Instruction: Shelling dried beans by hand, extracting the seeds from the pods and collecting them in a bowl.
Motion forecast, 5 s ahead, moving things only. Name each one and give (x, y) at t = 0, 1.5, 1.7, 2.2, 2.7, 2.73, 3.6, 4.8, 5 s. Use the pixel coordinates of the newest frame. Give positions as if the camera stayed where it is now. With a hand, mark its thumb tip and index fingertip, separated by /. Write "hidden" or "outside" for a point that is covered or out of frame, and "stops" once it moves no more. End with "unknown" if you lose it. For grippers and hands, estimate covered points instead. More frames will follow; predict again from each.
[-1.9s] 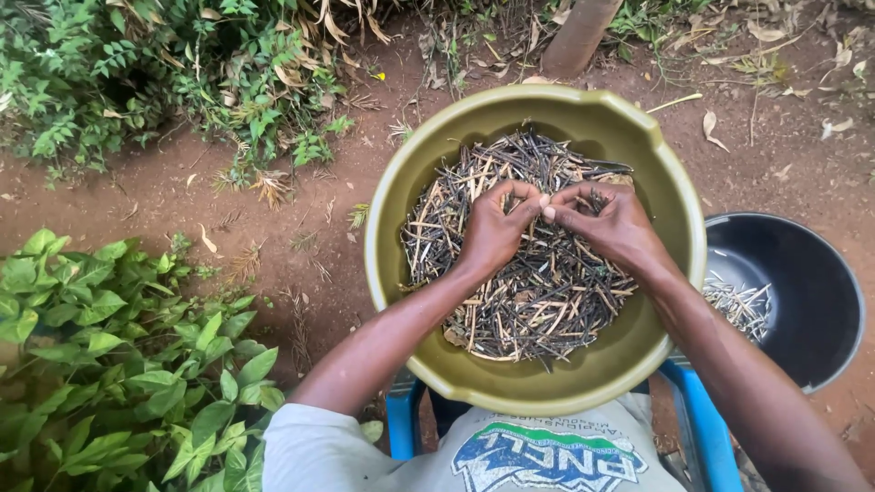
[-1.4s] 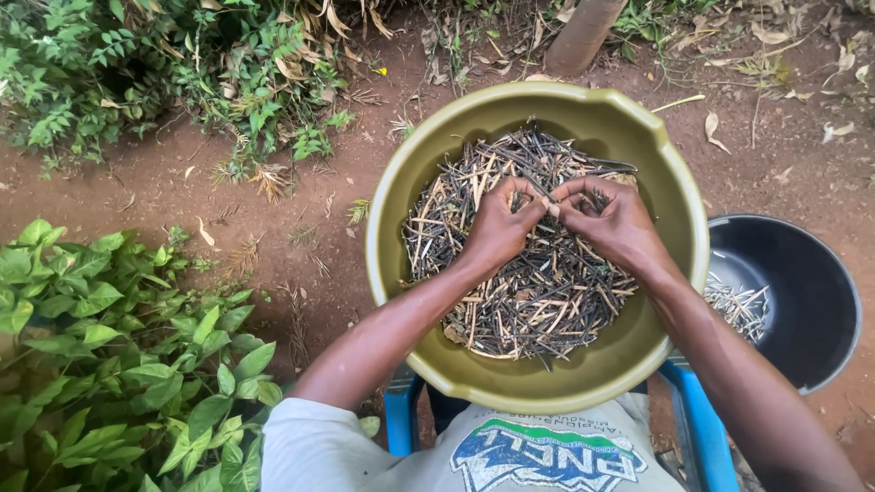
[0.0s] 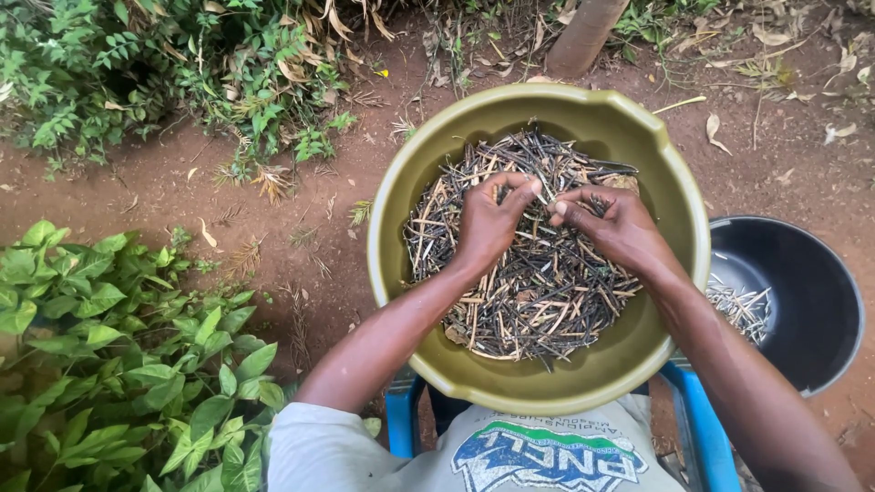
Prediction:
dark dried bean pod: (544, 200) (549, 201) (551, 201) (554, 201) (550, 194) (550, 195) (550, 203) (871, 232) (814, 314)
left hand: (538, 188)/(534, 190) (542, 191)/(542, 192) (543, 195)/(542, 192) (547, 205)/(541, 204) (545, 203)/(546, 203) (542, 200)/(544, 199) (542, 201)/(546, 196) (545, 208)/(561, 207) (558, 212)/(573, 213)
right hand: (558, 226)/(551, 218) (556, 217)/(558, 208) (556, 217)/(557, 209) (557, 204)/(558, 194) (567, 218)/(559, 210) (564, 219)/(556, 212) (547, 216)/(545, 225) (851, 196)/(839, 193) (831, 288)/(822, 286)

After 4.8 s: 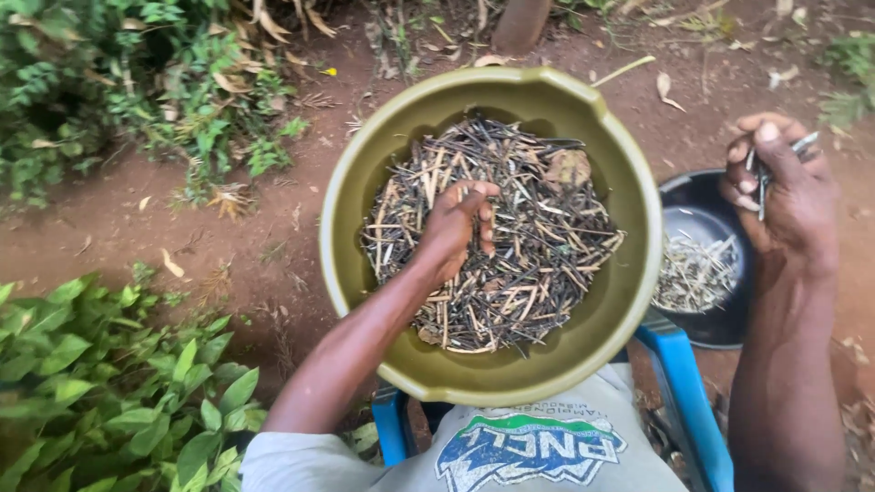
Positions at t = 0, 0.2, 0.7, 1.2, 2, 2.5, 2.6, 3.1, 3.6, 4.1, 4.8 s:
dark dried bean pod: (782, 160) (753, 241) (742, 237) hidden hidden hidden hidden hidden hidden hidden hidden
small bunch of dried bean pods: (477, 216) (481, 218) (455, 216) (441, 205) (439, 185) (429, 176) (418, 173) (423, 183) (423, 182) (423, 188) (429, 186)
dark bean pod with white lining: hidden hidden hidden hidden hidden (467, 176) (469, 150) (463, 191) (465, 187) (462, 188) (465, 169)
left hand: (480, 193)/(495, 188) (492, 195)/(507, 192) (456, 190)/(479, 184) (433, 182)/(450, 179) (447, 171)/(456, 163) (435, 168)/(447, 160) (418, 162)/(435, 158) (454, 188)/(451, 178) (461, 180)/(453, 174) (450, 184)/(451, 182) (458, 183)/(457, 181)
right hand: (759, 128)/(748, 127) (764, 214)/(756, 214) (800, 210)/(764, 226) (734, 133)/(702, 145) (463, 203)/(455, 209) (485, 189)/(482, 198) (489, 172)/(480, 163) (469, 205)/(464, 192) (466, 193)/(459, 179) (468, 195)/(463, 187) (460, 203)/(462, 190)

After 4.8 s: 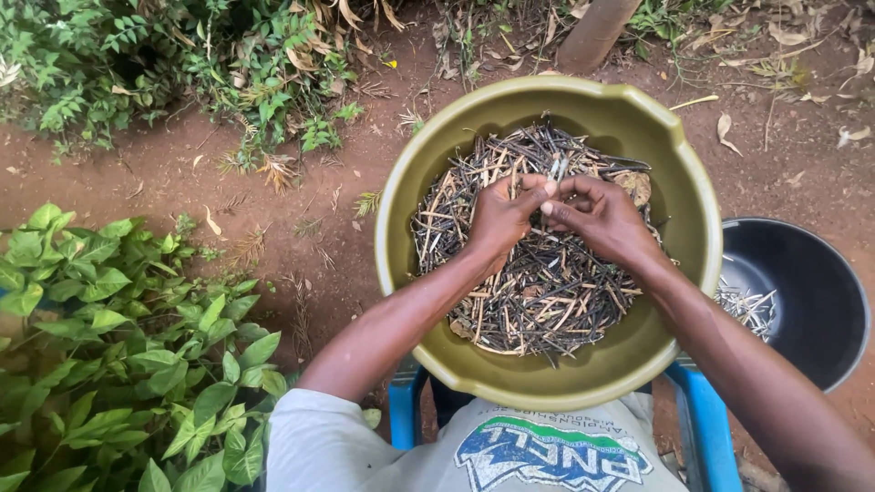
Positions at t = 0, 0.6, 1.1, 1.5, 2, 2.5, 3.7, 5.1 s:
small bunch of dried bean pods: (515, 187) (503, 178) (517, 188) (513, 182) (525, 190) (548, 199) (512, 186) (516, 187)
dark bean pod with white lining: (556, 178) (547, 193) (554, 183) (548, 195) (560, 205) (597, 181) (584, 196) (588, 191)
tan dried bean pod: hidden hidden hidden hidden (525, 189) (553, 192) stops
left hand: (547, 189)/(543, 188) (536, 172)/(534, 170) (555, 193)/(550, 186) (544, 182)/(539, 187) (559, 196)/(556, 197) (554, 203)/(564, 179) (546, 182)/(543, 175) (545, 181)/(543, 180)
right hand: (544, 209)/(547, 197) (545, 209)/(537, 205) (554, 203)/(546, 196) (558, 202)/(544, 193) (556, 212)/(546, 177) (582, 172)/(579, 165) (548, 215)/(552, 202) (551, 210)/(554, 198)

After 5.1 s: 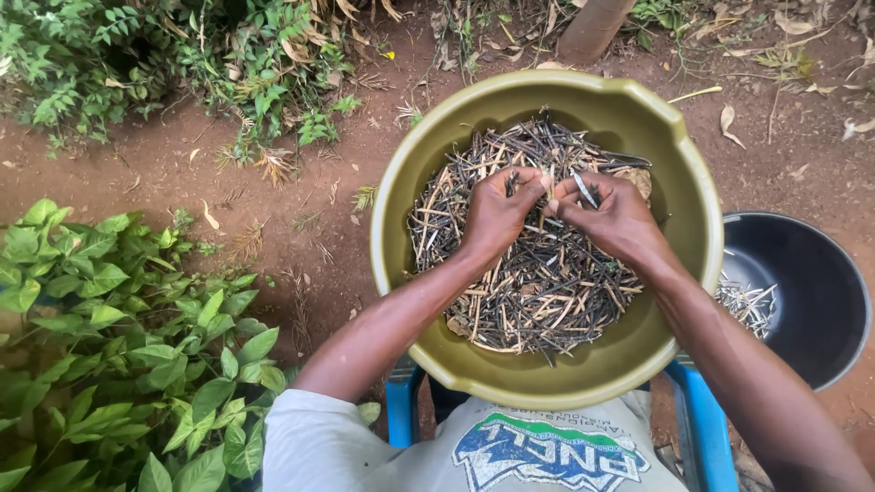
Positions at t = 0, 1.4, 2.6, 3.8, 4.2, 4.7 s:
small bunch of dried bean pods: (513, 184) (508, 184) (511, 189) (549, 200) (548, 203) (520, 187)
dark bean pod with white lining: (585, 190) (584, 189) (573, 193) (614, 181) (644, 161) (612, 179)
tan dried bean pod: (550, 187) (549, 182) (549, 189) (602, 179) (633, 158) (601, 179)
thin dark bean pod: hidden hidden hidden (559, 192) (592, 164) (560, 185)
left hand: (542, 179)/(540, 178) (543, 177)/(541, 178) (541, 184)/(543, 184) (559, 206)/(569, 187) (557, 209)/(566, 216) (553, 194)/(552, 187)
right hand: (547, 209)/(551, 197) (555, 194)/(545, 183) (563, 206)/(563, 197) (568, 167)/(571, 159) (598, 145)/(599, 137) (564, 195)/(567, 178)

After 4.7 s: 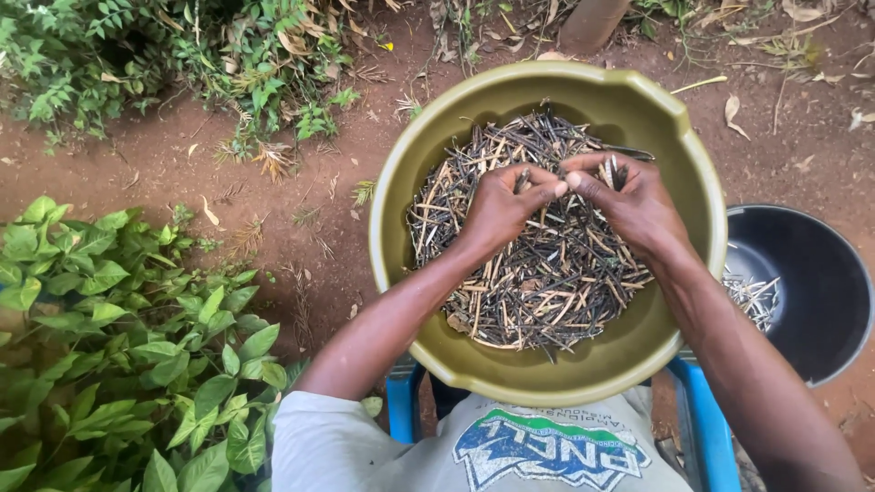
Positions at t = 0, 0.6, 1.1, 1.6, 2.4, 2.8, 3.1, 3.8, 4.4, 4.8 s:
small bunch of dried bean pods: (522, 182) (511, 175) (518, 182) (516, 181) (517, 184) (515, 182) (522, 185) (545, 190) (553, 191) hidden
dark bean pod with white lining: (617, 174) (605, 180) (605, 185) (608, 179) (601, 184) (602, 179) (601, 176) (596, 185) (634, 163) (650, 153)
tan dried bean pod: (606, 174) (597, 180) (596, 185) (600, 179) (594, 184) (595, 181) (595, 180) (590, 187) (626, 163) (644, 153)
thin dark bean pod: hidden hidden hidden hidden hidden hidden hidden hidden (573, 176) (596, 161)
left hand: (556, 189)/(555, 182) (548, 177)/(547, 168) (551, 174)/(554, 176) (547, 175)/(551, 172) (540, 173)/(547, 176) (547, 176)/(550, 177) (551, 179)/(555, 182) (555, 210)/(562, 187) (553, 189)/(570, 195) (551, 186)/(575, 195)
right hand: (567, 190)/(570, 173) (553, 196)/(561, 170) (557, 191)/(558, 182) (549, 191)/(561, 178) (555, 197)/(557, 187) (552, 193)/(558, 178) (563, 188)/(565, 179) (559, 195)/(556, 172) (584, 162)/(594, 158) (603, 143)/(610, 150)

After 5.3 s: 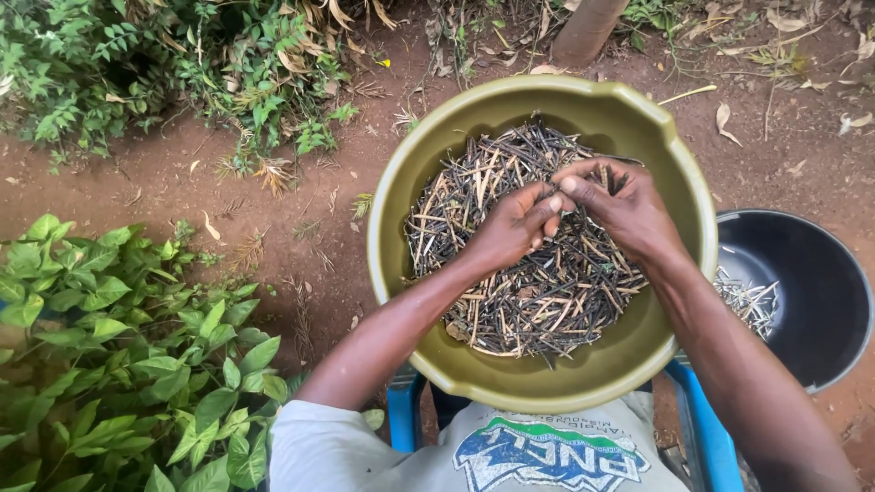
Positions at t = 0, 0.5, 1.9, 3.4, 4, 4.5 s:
dark bean pod with white lining: (606, 179) (613, 174) (593, 190) (595, 187) (579, 201) (574, 203)
thin dark bean pod: (558, 187) (559, 189) (545, 193) (545, 200) (543, 199) (538, 197)
left hand: (552, 200)/(566, 204) (547, 197)/(549, 190) (540, 188)/(539, 183) (534, 188)/(538, 188) (538, 188)/(539, 183) (537, 183)/(537, 175)
right hand: (581, 161)/(575, 159) (562, 178)/(572, 159) (549, 201)/(550, 193) (548, 200)/(549, 195) (542, 221)/(547, 208) (540, 211)/(539, 208)

